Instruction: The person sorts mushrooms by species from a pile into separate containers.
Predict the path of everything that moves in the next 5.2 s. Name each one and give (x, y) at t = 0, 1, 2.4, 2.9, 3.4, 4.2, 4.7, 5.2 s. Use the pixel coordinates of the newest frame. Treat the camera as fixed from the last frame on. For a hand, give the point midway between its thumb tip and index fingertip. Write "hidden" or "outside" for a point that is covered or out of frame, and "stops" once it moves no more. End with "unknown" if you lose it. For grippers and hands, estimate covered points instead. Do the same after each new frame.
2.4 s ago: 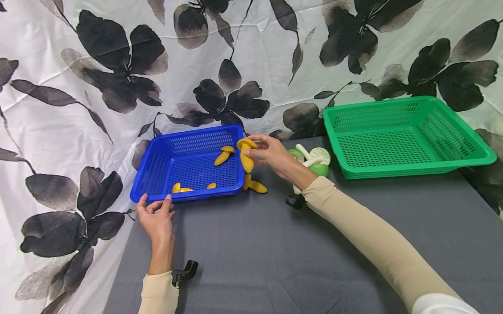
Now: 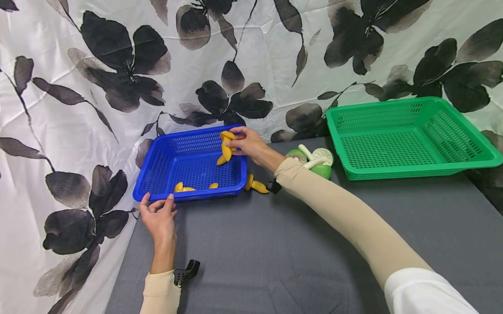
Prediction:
yellow toy mushroom: (226, 145) (232, 174) stops
yellow toy mushroom: (256, 185) (256, 185) (256, 185) (256, 189) (257, 193) (259, 190) (259, 182) (259, 175)
right hand: (234, 137) (252, 151) (257, 174) (257, 182) (259, 187) (262, 184) (263, 174) (264, 166)

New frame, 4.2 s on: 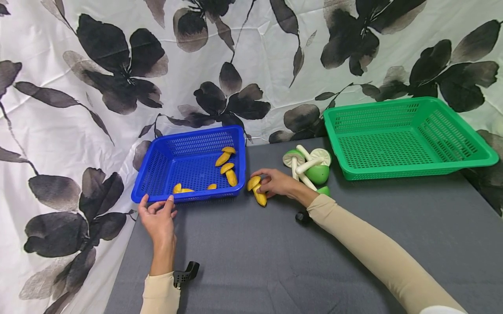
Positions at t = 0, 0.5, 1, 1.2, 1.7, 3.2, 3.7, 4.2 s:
yellow toy mushroom: (257, 190) (257, 182) (257, 175) (257, 171) (253, 163) (226, 153) (222, 151) (219, 150)
right hand: (260, 184) (261, 174) (262, 166) (262, 163) (259, 155) (232, 146) (228, 144) (225, 143)

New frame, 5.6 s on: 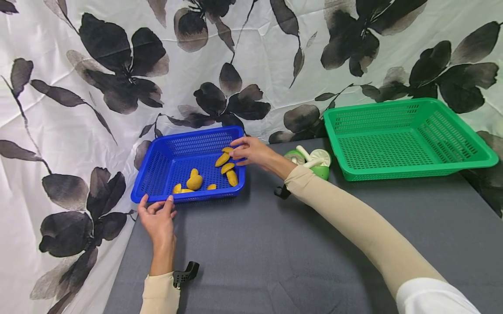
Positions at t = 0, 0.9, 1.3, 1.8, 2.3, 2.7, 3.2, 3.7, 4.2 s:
left hand: (162, 195) (166, 191) (171, 184) (188, 177) (212, 167) (229, 163) (256, 161) (285, 163) (300, 160)
right hand: (236, 149) (251, 149) (261, 151) (286, 155) (328, 151) (373, 151) (435, 161) (463, 169) (461, 164)

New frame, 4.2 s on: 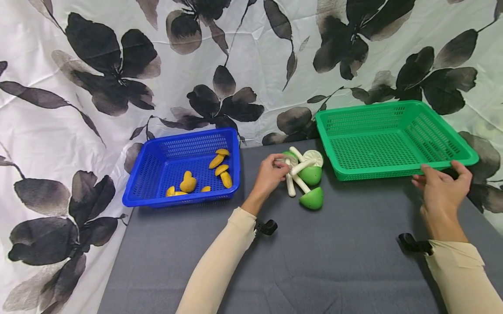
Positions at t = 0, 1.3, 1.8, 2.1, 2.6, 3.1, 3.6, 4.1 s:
green-capped mushroom with white stem: (307, 162) (309, 164) (305, 163) (307, 153) (304, 139) (312, 127) (321, 121) (329, 120)
left hand: (294, 161) (303, 176) (302, 174) (305, 166) (307, 154) (318, 144) (327, 137) (336, 133)

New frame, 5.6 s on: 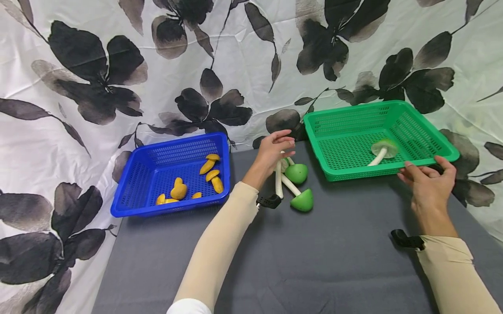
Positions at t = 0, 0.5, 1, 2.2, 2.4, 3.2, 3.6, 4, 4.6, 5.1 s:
green-capped mushroom with white stem: (278, 171) (278, 171) (278, 171) (277, 169) (277, 170) (274, 159) (279, 148) (287, 141) (301, 136) (307, 131)
left hand: (299, 136) (280, 150) (275, 163) (284, 175) (285, 176) (282, 165) (287, 154) (296, 146) (308, 138) (314, 133)

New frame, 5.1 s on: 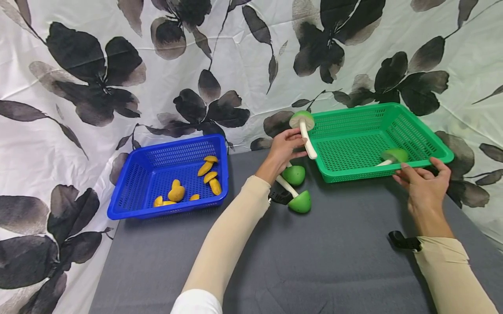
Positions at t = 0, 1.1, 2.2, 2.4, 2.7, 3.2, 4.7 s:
green-capped mushroom with white stem: (303, 128) (365, 138) stops
left hand: (311, 134) (306, 131) (285, 155) (285, 161) (285, 168) (281, 180) (294, 191)

